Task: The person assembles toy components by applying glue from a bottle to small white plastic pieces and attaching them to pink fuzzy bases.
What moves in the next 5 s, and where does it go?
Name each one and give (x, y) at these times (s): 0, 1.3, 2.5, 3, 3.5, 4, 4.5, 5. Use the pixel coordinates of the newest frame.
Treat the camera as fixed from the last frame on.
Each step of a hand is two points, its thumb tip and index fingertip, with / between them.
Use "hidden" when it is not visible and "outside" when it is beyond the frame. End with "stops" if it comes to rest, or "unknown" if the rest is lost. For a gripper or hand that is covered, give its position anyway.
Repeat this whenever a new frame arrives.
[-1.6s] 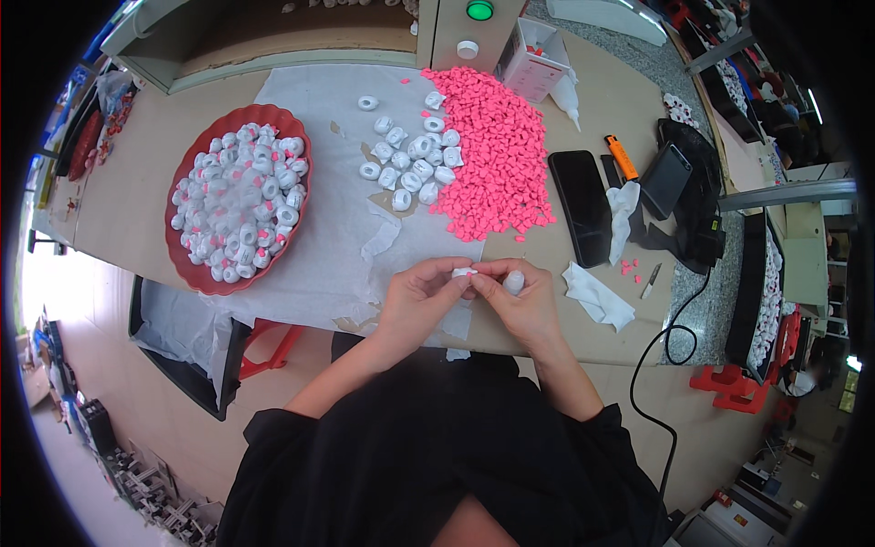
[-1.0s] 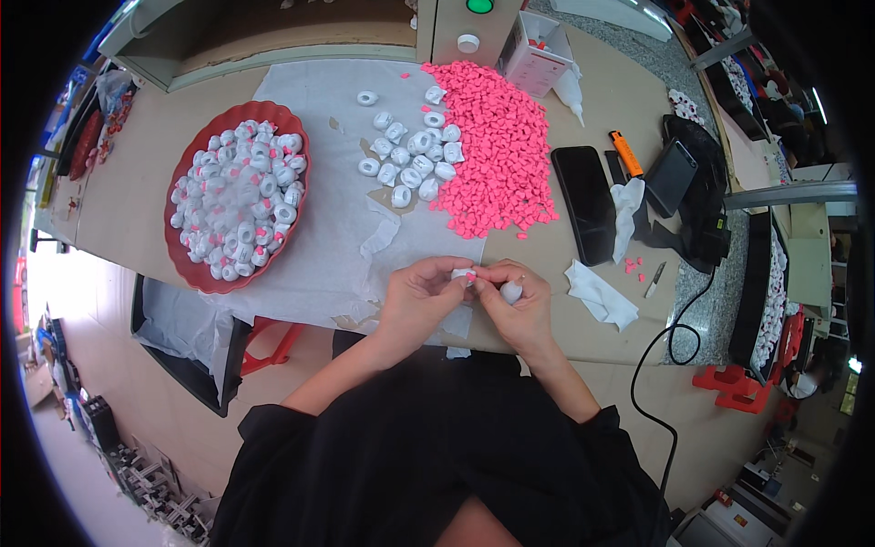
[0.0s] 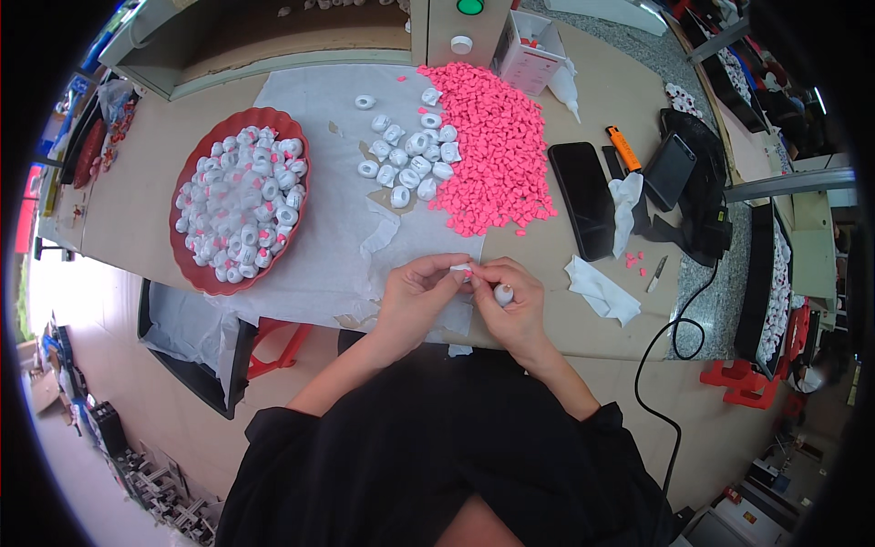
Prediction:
translucent glue bottle: (503, 294) (545, 245) (517, 269) (515, 270) (514, 273) (516, 271) (516, 272) (556, 244)
white plastic toy piece: (399, 197) (447, 242) (448, 250) stops
left hand: (461, 275)/(472, 259) (446, 252)/(449, 223) (454, 263)/(454, 239) (455, 266)/(455, 242) (454, 263)/(454, 243) (453, 264)/(453, 241) (454, 265)/(454, 242) (457, 267)/(458, 247)
right hand: (478, 284)/(478, 273) (546, 251)/(554, 232) (506, 277)/(523, 256) (502, 276)/(521, 257) (499, 279)/(520, 259) (502, 276)/(523, 257) (501, 278)/(520, 259) (542, 256)/(564, 225)

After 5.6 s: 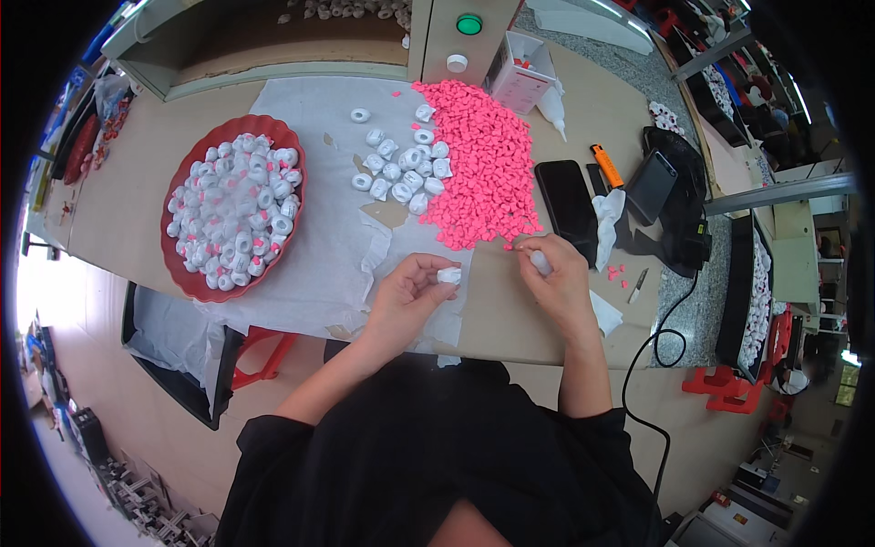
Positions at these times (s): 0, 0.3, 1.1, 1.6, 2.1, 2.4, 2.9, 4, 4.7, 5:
translucent glue bottle: (540, 261) (525, 257) (531, 264) (533, 267) (503, 285) (501, 282) (497, 282) (487, 297) (487, 300) (495, 293)
small pink toy part: (509, 246) (510, 251) (513, 262) (489, 272) (459, 285) (457, 288) (456, 281) (454, 282) (454, 281) (448, 278)
right hand: (531, 260)/(532, 245) (519, 260)/(520, 250) (522, 265)/(531, 257) (509, 272)/(516, 262) (469, 290)/(472, 284) (466, 292)/(477, 283) (463, 287)/(464, 277) (462, 290)/(463, 281) (463, 290)/(462, 280) (467, 289)/(469, 277)

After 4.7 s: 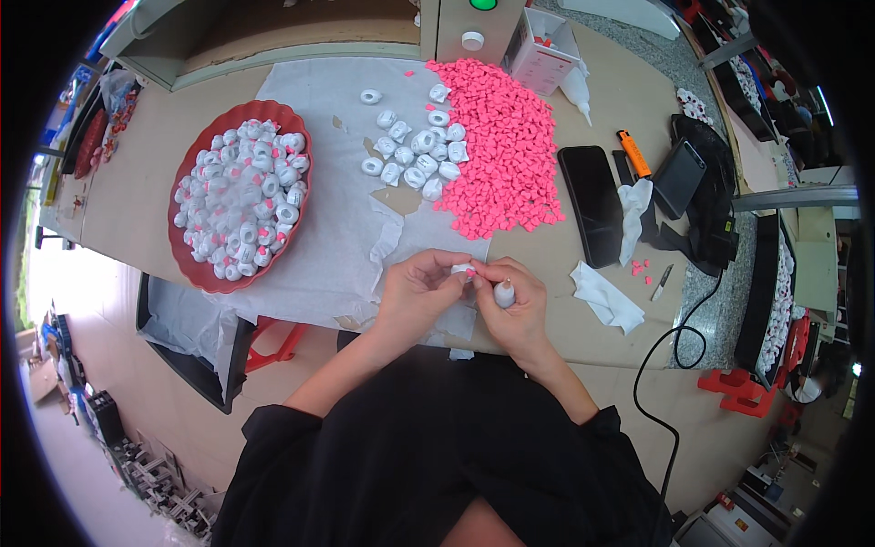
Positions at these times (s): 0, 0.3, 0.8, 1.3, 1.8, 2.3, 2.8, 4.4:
translucent glue bottle: (505, 293) (512, 285) (518, 266) (562, 246) (523, 273) (517, 276) stops
white plastic toy piece: (432, 189) (432, 189) (432, 189) (442, 228) (448, 250) stops
left hand: (463, 279)/(472, 263) (448, 270)/(450, 250) (429, 205)/(426, 184) (447, 239)/(450, 220) (454, 265)/(455, 239) stops
right hand: (479, 281)/(478, 271) (484, 281)/(485, 268) (522, 261)/(513, 238) (566, 252)/(571, 234) (514, 277)/(529, 260) (504, 282)/(524, 262) (503, 282)/(523, 262) (496, 285)/(520, 266)

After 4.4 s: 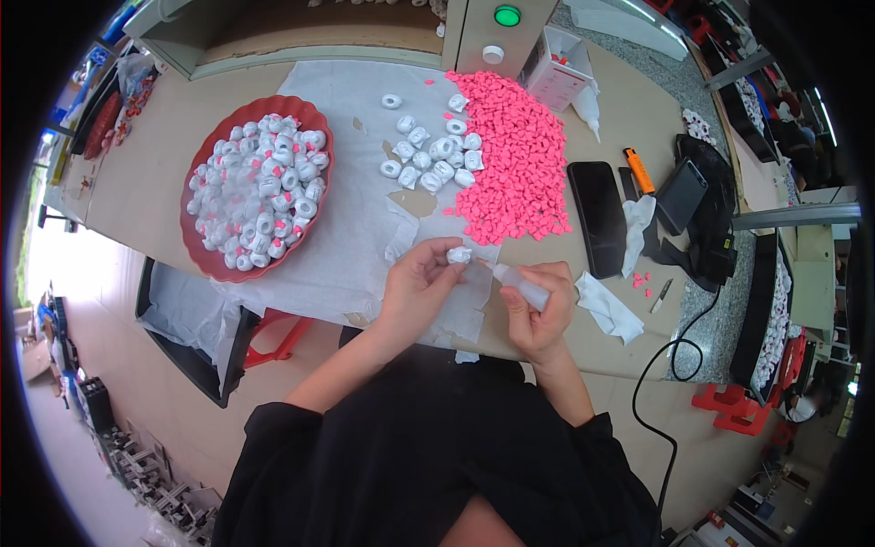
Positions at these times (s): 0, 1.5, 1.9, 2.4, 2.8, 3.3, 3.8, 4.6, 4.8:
translucent glue bottle: (522, 286) (581, 263) (579, 258) (551, 261) (537, 285) (526, 282) (519, 283) (504, 293) (503, 292)
white plastic toy piece: (459, 254) (496, 317) (469, 264) (471, 266) (476, 270) (478, 279) (472, 270) (466, 267) (466, 266)
small pink toy part: hidden hidden hidden hidden (494, 280) (483, 285) (479, 274) (472, 273) (472, 271)
left hand: (463, 270)/(464, 245) (486, 310)/(495, 292) (472, 278)/(474, 257) (473, 279)/(475, 258) (477, 285)/(482, 260) (475, 295)/(483, 271) (473, 284)/(481, 264) (466, 277)/(476, 261) (466, 275)/(476, 261)
right hand: (505, 289)/(529, 272) (568, 268)/(590, 249) (556, 252)/(566, 239) (542, 258)/(541, 249) (502, 287)/(514, 272) (489, 290)/(503, 273) (486, 279)/(488, 268) stops

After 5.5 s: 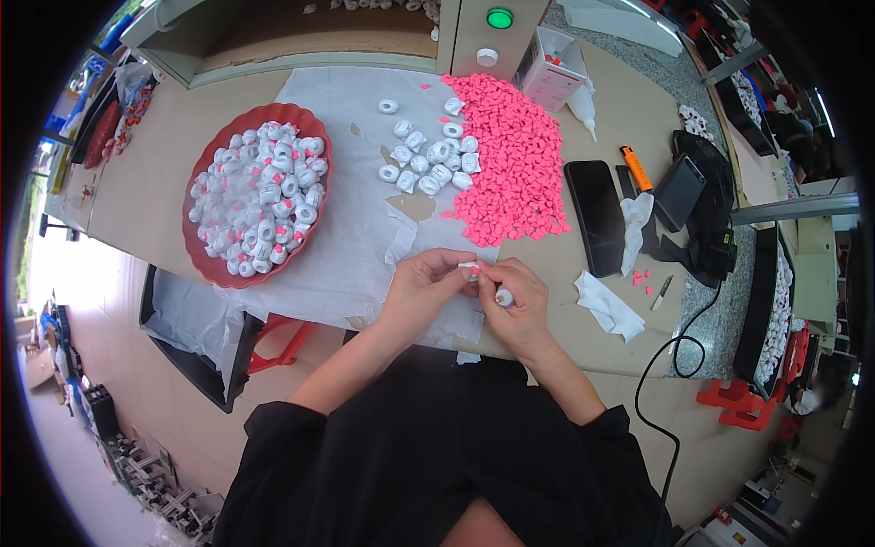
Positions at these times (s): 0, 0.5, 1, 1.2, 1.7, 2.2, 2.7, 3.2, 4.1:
translucent glue bottle: (503, 297) (514, 286) (526, 258) (526, 253) (547, 263) (532, 279) (531, 279) (529, 279) (525, 285)
white plastic toy piece: (468, 267) (452, 255) hidden hidden hidden hidden hidden hidden hidden
white plastic toy piece: (406, 181) (406, 181) (428, 209) (437, 221) (459, 250) (462, 256) stops
small pink toy part: (474, 271) (458, 258) hidden hidden hidden hidden hidden hidden hidden
left hand: (469, 272)/(478, 261) (444, 258)/(449, 243) (407, 191)/(410, 163) (408, 199)/(419, 168) (463, 265)/(463, 238) (468, 272)/(468, 244) stops
right hand: (486, 280)/(485, 272) (490, 280)/(497, 262) (536, 257)/(527, 238) (538, 253)/(536, 231) (548, 265)/(554, 248) (520, 285)/(541, 267) (519, 285)/(539, 267) (517, 285)/(537, 268) (505, 291)/(533, 275)

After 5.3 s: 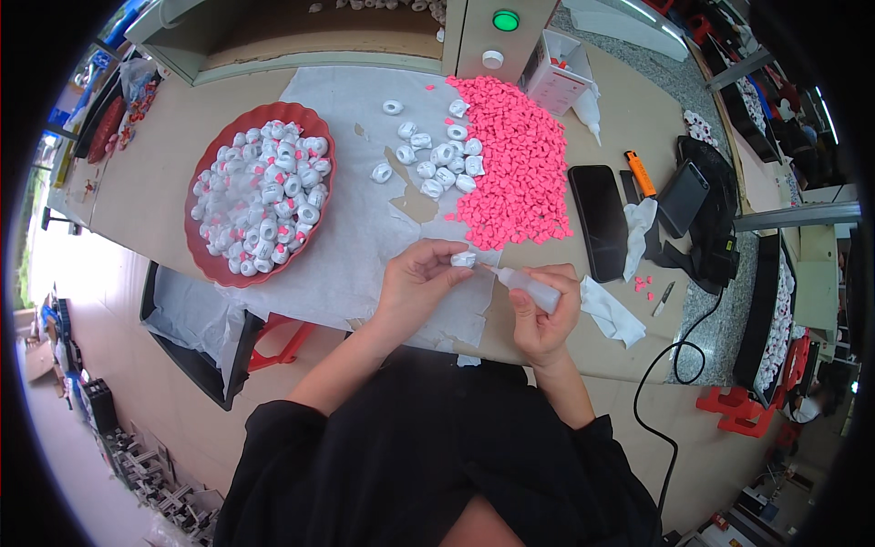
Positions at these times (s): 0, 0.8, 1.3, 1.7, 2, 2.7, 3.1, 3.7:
translucent glue bottle: (529, 289) (583, 261) (579, 258) (558, 255) (562, 263) (533, 282) (524, 285) (512, 300)
white plastic toy piece: (463, 258) (463, 258) (481, 270) (482, 276) (481, 274) (484, 281) (478, 273) (473, 272)
small pink toy part: hidden hidden hidden hidden (533, 251) (492, 285) (485, 277) (480, 277)
left hand: (468, 275)/(468, 250) (466, 276)/(468, 253) (484, 283)/(485, 262) (484, 290)/(488, 268) (483, 289)/(487, 267) (481, 293)/(491, 272) (481, 287)/(490, 269) (472, 282)/(485, 262)
right hand: (513, 291)/(538, 275) (578, 266)/(592, 246) (566, 262)/(571, 251) (545, 249)/(549, 242) (540, 259)/(542, 251) (495, 291)/(508, 280) (489, 284)/(494, 271) (487, 290)/(489, 276)

